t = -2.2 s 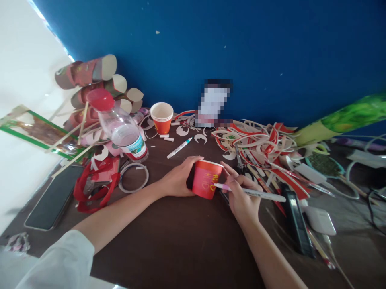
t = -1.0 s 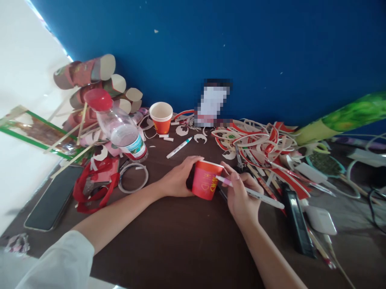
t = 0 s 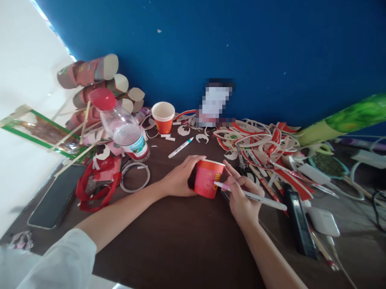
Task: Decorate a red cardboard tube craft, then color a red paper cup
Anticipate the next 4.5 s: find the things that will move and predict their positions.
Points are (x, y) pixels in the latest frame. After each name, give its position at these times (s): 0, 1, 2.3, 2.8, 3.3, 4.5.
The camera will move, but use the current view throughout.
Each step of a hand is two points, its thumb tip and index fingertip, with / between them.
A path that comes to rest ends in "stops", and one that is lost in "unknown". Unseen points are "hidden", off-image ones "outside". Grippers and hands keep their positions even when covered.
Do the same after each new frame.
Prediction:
red paper cup with pink coloring: (208, 178) (207, 177) (201, 167) (207, 170) stops
white marker with pink tip: (250, 195) hidden (252, 201) (248, 188) stops
left hand: (204, 196)/(207, 157) (205, 196)/(204, 156) (204, 188)/(195, 142) (199, 186)/(200, 149) stops

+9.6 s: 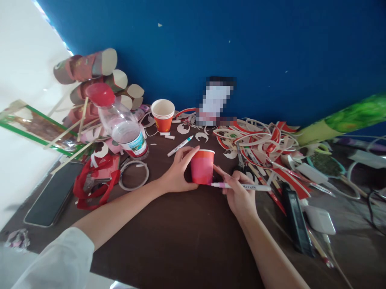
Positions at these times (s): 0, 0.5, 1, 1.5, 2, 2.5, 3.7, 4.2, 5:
red paper cup with pink coloring: (203, 167) (203, 167) (203, 168) (203, 168) (205, 173) stops
left hand: (197, 184)/(201, 145) (197, 183)/(201, 146) (197, 184)/(202, 147) (199, 182)/(198, 147) (200, 189)/(204, 150) (202, 188)/(209, 154) (202, 189)/(206, 153) stops
right hand: (223, 173)/(233, 186) (225, 171)/(233, 184) (226, 172)/(234, 184) (245, 166)/(234, 177) (237, 169)/(238, 181) (240, 168)/(237, 181) (227, 171)/(235, 188) (228, 174)/(232, 188) (233, 170)/(236, 179)

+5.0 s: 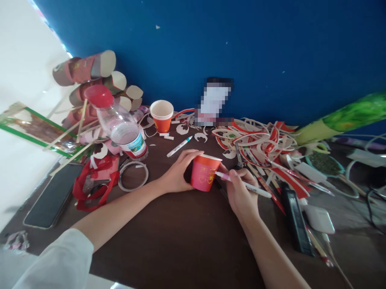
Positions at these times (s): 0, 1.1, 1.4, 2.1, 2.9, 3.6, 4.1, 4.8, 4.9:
red paper cup with pink coloring: (204, 173) (203, 172) (203, 172) (199, 166) (204, 172) (203, 171) stops
white marker with pink tip: (242, 184) (239, 188) (250, 187) (231, 186) (243, 187) (241, 187) (239, 188) (236, 190) (236, 190)
left hand: (201, 187)/(204, 152) (202, 189)/(199, 151) (202, 188)/(199, 150) (200, 182)/(194, 145) (203, 185)/(205, 151) (203, 185)/(204, 150) stops
right hand: (231, 170)/(235, 179) (218, 178)/(229, 189) (265, 170)/(235, 179) (222, 171)/(221, 169) (224, 176)/(227, 175) (220, 180)/(223, 180) unknown

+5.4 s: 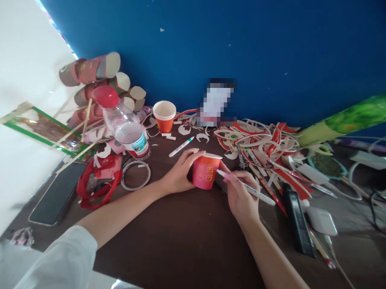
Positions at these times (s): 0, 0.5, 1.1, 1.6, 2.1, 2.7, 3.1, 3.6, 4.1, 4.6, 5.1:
white marker with pink tip: (245, 186) (244, 189) (246, 187) (244, 186) (243, 188) (252, 183) (246, 186) (244, 187) (241, 190) (250, 184) (246, 186)
right hand: (229, 173)/(230, 178) (224, 176)/(226, 177) (229, 173)/(230, 178) (225, 173)/(228, 178) (222, 179)/(227, 185) (260, 171)/(235, 176) (227, 175)/(230, 174) (224, 178)/(229, 177) (220, 185)/(224, 186) (241, 171)/(233, 174) (226, 175)/(230, 175)

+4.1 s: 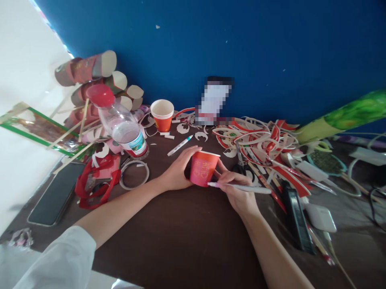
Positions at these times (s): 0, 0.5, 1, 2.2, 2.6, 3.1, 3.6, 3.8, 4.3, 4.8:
white marker with pink tip: (239, 188) (249, 182) (244, 184) (239, 188) (242, 185) (242, 185) (240, 186) (239, 188) (237, 189) (241, 184)
right hand: (219, 183)/(223, 184) (239, 169)/(232, 172) (225, 174)/(228, 173) (216, 184)/(220, 186) (224, 178)/(226, 181) (222, 178)/(225, 180) (218, 181)/(223, 185) (216, 183)/(221, 187) (215, 186)/(219, 189) (225, 174)/(225, 176)

